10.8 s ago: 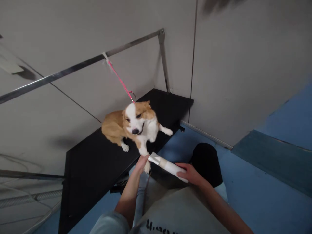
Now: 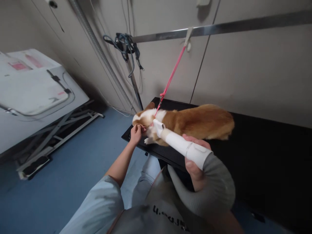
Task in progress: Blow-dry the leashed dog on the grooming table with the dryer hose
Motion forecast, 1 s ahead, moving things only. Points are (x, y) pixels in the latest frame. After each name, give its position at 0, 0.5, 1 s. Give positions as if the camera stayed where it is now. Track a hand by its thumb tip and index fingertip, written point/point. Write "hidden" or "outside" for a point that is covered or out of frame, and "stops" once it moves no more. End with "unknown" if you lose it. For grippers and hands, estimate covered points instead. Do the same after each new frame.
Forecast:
grey dryer hose with white nozzle: hidden (194, 144) (197, 156)
left hand: (140, 123)/(142, 129) (148, 120)/(150, 123) (180, 127)/(178, 116)

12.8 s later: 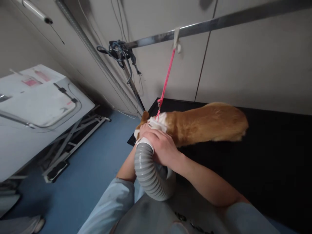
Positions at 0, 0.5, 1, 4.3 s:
grey dryer hose with white nozzle: (145, 145) (166, 162) (170, 160) outside
right hand: (143, 150)/(141, 139) (158, 170)/(157, 154) (161, 172)/(163, 153) outside

